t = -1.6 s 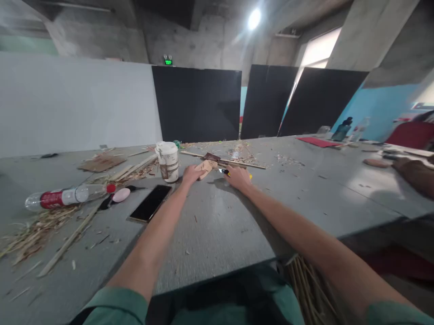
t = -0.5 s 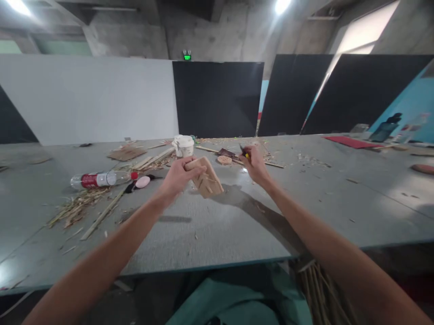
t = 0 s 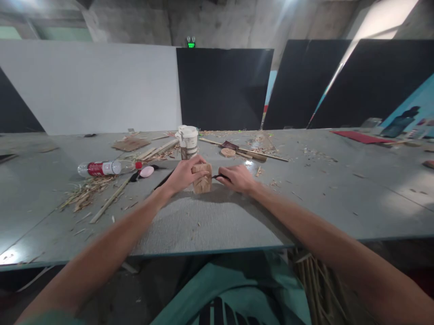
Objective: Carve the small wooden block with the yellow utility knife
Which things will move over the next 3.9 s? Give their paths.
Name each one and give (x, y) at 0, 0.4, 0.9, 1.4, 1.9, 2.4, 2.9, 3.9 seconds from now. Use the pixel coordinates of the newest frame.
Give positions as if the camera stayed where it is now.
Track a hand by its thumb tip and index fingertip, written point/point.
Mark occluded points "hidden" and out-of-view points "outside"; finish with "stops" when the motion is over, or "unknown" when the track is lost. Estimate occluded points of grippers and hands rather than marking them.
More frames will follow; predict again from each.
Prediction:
yellow utility knife: (228, 177) (229, 173) (226, 175) (225, 177) (226, 175) (222, 183) stops
left hand: (208, 172)/(206, 167) (208, 170)/(209, 169) (208, 167)/(206, 173) (209, 168)/(204, 174) (209, 167)/(204, 174) (208, 164)/(202, 173) (207, 165)/(201, 173) (207, 164)/(197, 172)
right hand: (217, 181)/(217, 173) (220, 178)/(220, 170) (217, 181)/(217, 173) (216, 184)/(216, 176) (217, 181)/(217, 173) (214, 189)/(213, 181) (214, 191)/(214, 184) (214, 188)/(216, 181)

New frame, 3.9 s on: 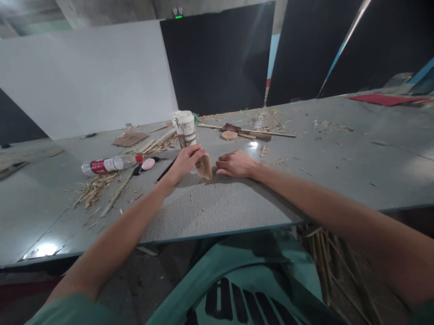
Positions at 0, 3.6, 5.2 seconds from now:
yellow utility knife: (226, 168) (231, 161) (226, 159)
left hand: (206, 148)/(197, 157) (211, 151)/(207, 156) (211, 153)/(210, 149)
right hand: (218, 173)/(219, 166) (224, 148)/(219, 134) (219, 165)/(218, 157)

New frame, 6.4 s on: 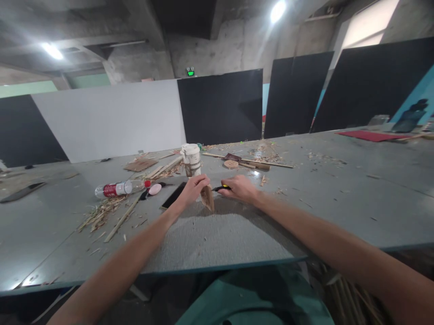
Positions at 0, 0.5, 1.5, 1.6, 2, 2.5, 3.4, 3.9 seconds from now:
yellow utility knife: (229, 187) (229, 187) (232, 188) (232, 189) (230, 195) (230, 196) (230, 197) hidden
left hand: (213, 182)/(212, 179) (214, 182)/(213, 178) (216, 183)/(214, 184) (215, 182)/(213, 184) (212, 181)/(206, 190) (211, 180)/(206, 189) stops
right hand: (221, 193)/(220, 185) (221, 194)/(220, 186) (224, 194)/(223, 186) (224, 196)/(223, 188) (224, 202)/(223, 194) stops

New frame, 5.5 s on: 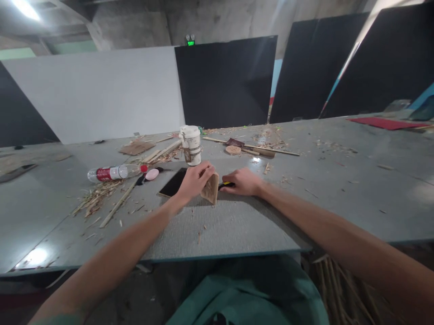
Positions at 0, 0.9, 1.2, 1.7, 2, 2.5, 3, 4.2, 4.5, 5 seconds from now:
yellow utility knife: (231, 184) (236, 179) (233, 181) (228, 185) (227, 186) (226, 188) hidden (227, 190) (226, 192) (227, 187)
right hand: (223, 190)/(223, 183) (225, 182)/(226, 174) (222, 188)/(223, 180) (220, 192)/(220, 184) (219, 194)/(220, 186) (218, 196)/(219, 188) unknown

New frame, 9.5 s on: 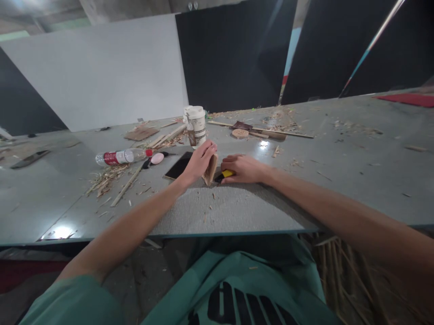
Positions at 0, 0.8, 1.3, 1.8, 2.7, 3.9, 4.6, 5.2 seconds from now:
small wooden block: (210, 169) (216, 181) (214, 174) (204, 170) (220, 179) (222, 189) stops
yellow utility knife: (229, 173) (233, 170) (232, 168) (227, 168) (236, 162) stops
left hand: (217, 144)/(213, 155) (230, 170)/(229, 166) (225, 157)/(221, 163) (209, 141)/(206, 159) (230, 160)/(221, 174) (237, 173)/(232, 181) (238, 179)/(236, 184) (238, 180)/(236, 184)
right hand: (220, 183)/(223, 174) (224, 179)/(225, 173) (222, 176)/(224, 171) (221, 171)/(227, 171) (229, 168)/(231, 163) (229, 170)/(230, 164) stops

